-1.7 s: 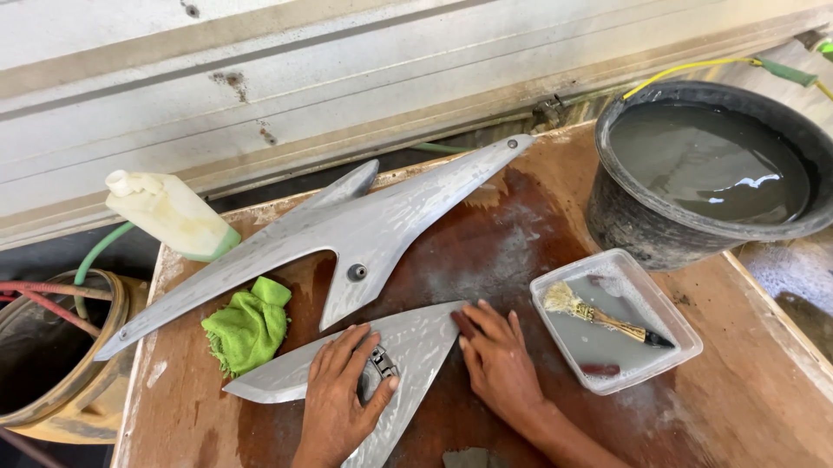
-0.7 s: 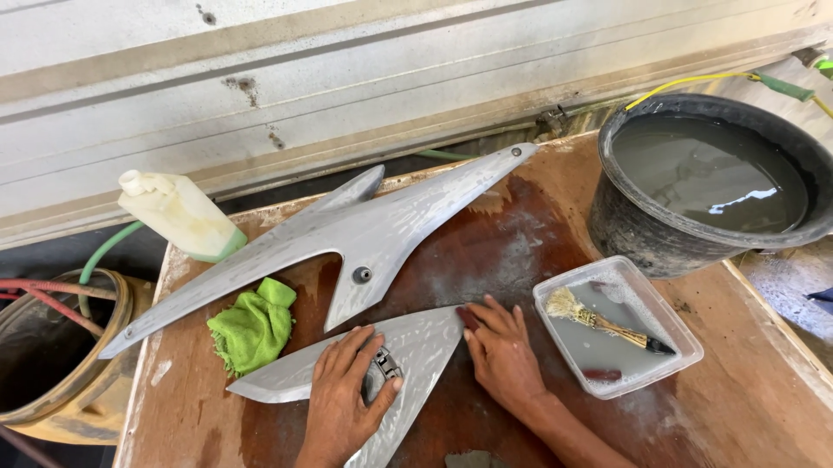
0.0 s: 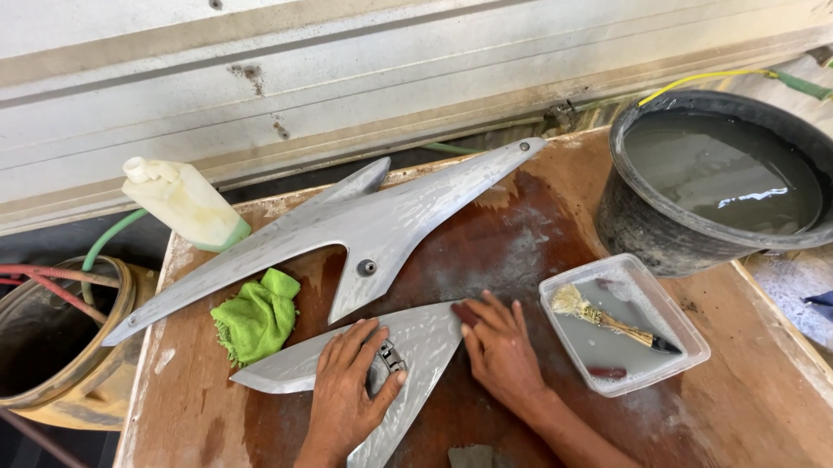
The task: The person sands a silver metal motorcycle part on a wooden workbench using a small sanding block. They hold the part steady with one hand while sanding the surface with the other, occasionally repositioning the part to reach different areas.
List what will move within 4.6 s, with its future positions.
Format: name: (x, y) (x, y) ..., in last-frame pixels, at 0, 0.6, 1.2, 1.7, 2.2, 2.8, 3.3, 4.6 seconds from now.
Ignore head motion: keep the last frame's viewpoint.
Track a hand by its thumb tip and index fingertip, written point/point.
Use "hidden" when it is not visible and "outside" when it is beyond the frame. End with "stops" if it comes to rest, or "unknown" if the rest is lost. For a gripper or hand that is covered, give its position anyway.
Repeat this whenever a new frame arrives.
small dark red sanding block: (465, 315) (451, 319) (446, 319) (450, 326) (474, 306) (464, 323) (476, 311) (464, 319)
right hand: (467, 333)/(461, 332) (457, 336)/(448, 327) (450, 335)/(439, 324) (453, 345)/(448, 335) (472, 325)/(481, 344) (468, 346)/(463, 337) (476, 333)/(479, 337) (466, 340)/(466, 345)

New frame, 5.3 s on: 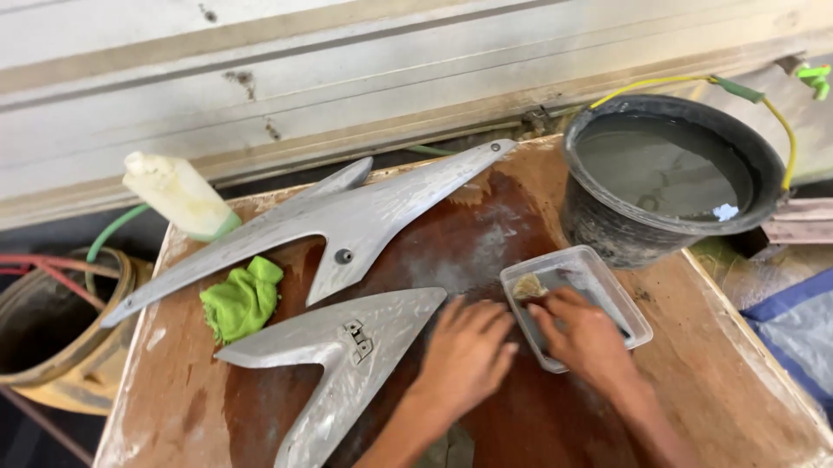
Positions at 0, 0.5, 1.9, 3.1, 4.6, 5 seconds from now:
small dark red sanding block: (536, 304) (566, 329) (403, 333) (425, 322) (390, 337) (380, 321)
left hand: (510, 344)/(509, 313) (546, 346)/(534, 334) (357, 327)/(344, 298) stops
right hand: (537, 314)/(546, 325) (566, 342)/(575, 343) (402, 352)/(397, 339) (423, 340)/(423, 334) (390, 358)/(386, 340) (381, 339)/(381, 329)

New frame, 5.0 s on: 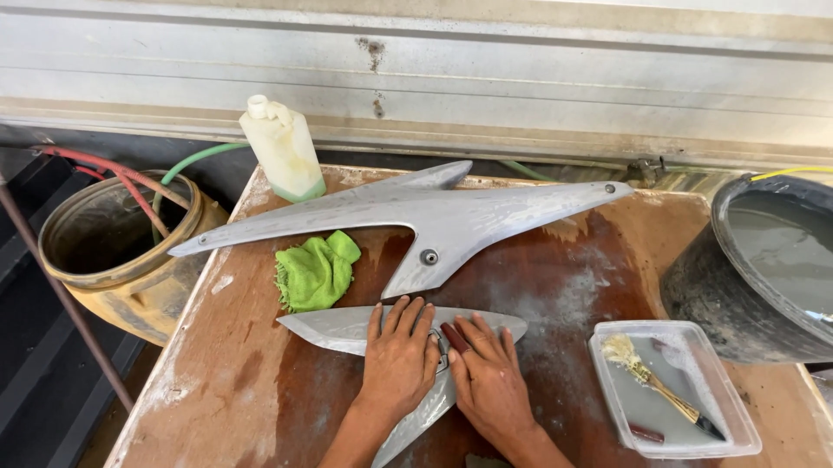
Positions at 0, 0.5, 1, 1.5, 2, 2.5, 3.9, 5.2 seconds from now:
small dark red sanding block: (454, 339) (476, 328) (509, 329) (495, 327) (491, 319) (493, 318) (516, 336) (503, 353)
right hand: (453, 359)/(451, 347) (471, 347)/(473, 352) (501, 346)/(505, 357) (488, 346)/(492, 355) (483, 337)/(487, 324) (489, 335)/(492, 340) (507, 358)/(510, 372) (496, 376)/(495, 356)

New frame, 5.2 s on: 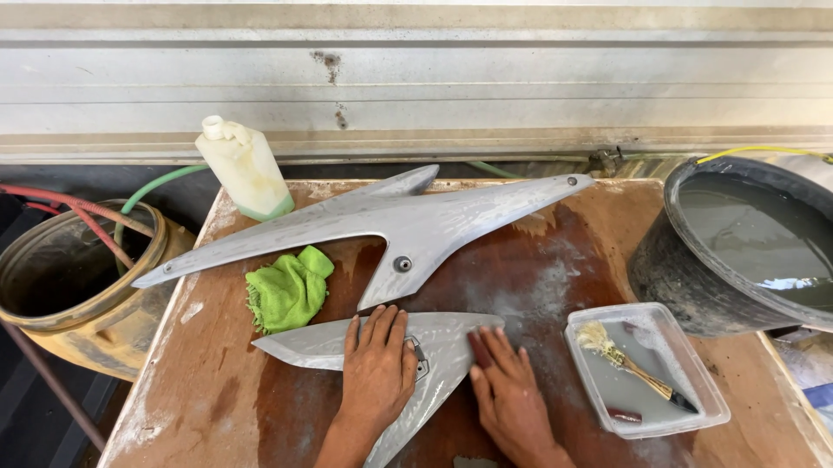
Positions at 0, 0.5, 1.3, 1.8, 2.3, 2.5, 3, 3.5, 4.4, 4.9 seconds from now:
small dark red sanding block: (480, 350) (473, 356) (482, 336) (458, 336) (432, 338) (475, 326) (499, 323) (486, 323) (456, 318) (475, 320)
right hand: (475, 374)/(473, 354) (468, 382)/(467, 390) (472, 361)/(478, 353) (449, 357)/(454, 326) (425, 366)/(431, 337) (466, 348)/(473, 324) (488, 343)/(495, 329) (474, 342)/(485, 317) (449, 335)/(453, 321) (467, 336)/(472, 325)

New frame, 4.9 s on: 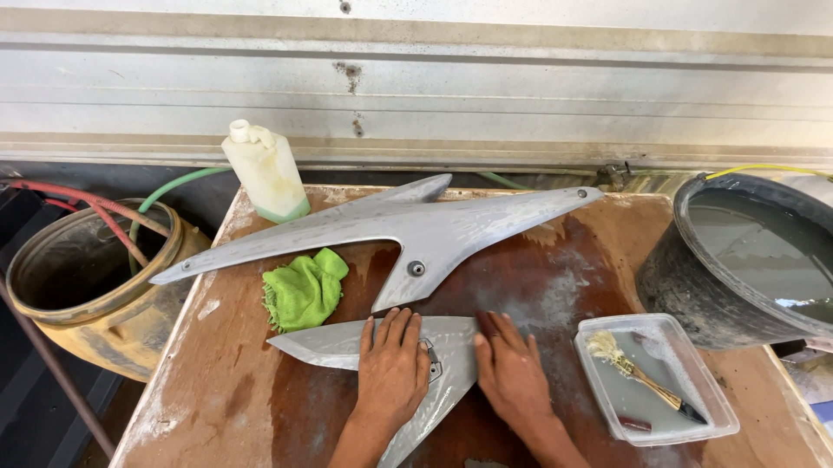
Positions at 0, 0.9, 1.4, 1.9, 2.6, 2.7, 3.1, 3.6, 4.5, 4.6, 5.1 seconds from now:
small dark red sanding block: (487, 325) (474, 377) (454, 407) (458, 397) (429, 424) (453, 400) (456, 394) (461, 380) (465, 338) (466, 331) (492, 356)
left hand: (422, 348)/(415, 319) (421, 348)/(416, 318) (421, 348)/(416, 317) (421, 347)/(415, 317) (404, 347)/(413, 320) stops
right hand: (479, 340)/(483, 331) (469, 410)/(473, 360) (446, 443)/(448, 391) (455, 422)/(451, 385) (432, 445)/(421, 417) (452, 420)/(442, 389) (457, 413)/(447, 380) (460, 403)/(452, 374) (463, 359)/(460, 342) (464, 350)/(464, 340) (488, 380)/(485, 355)

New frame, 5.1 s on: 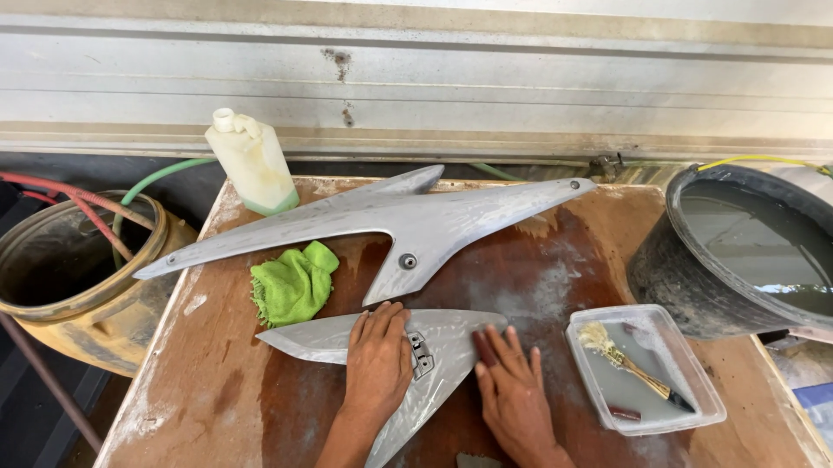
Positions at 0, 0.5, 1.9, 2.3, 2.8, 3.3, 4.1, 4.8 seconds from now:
silver V-shaped motorcycle panel: (411, 354) (412, 355) (412, 363) (412, 354) (412, 327) (397, 283) (407, 282) (374, 321)
small dark red sanding block: (483, 348) (486, 346) (485, 336) (499, 330) (499, 304) (488, 262) (492, 270) (479, 275)
left hand: (401, 341)/(407, 316) (400, 341)/(406, 317) (436, 325)/(428, 310) (434, 304)/(427, 303) (421, 262)/(412, 257) (368, 227)/(359, 219) (339, 280)/(351, 280) (316, 369)/(327, 364)
right hand: (479, 372)/(476, 347) (484, 370)/(483, 366) (485, 357)/(485, 357) (494, 352)/(491, 332) (477, 331)/(479, 298) (447, 309)/(464, 243) (470, 301)/(475, 263) (464, 308)/(469, 274)

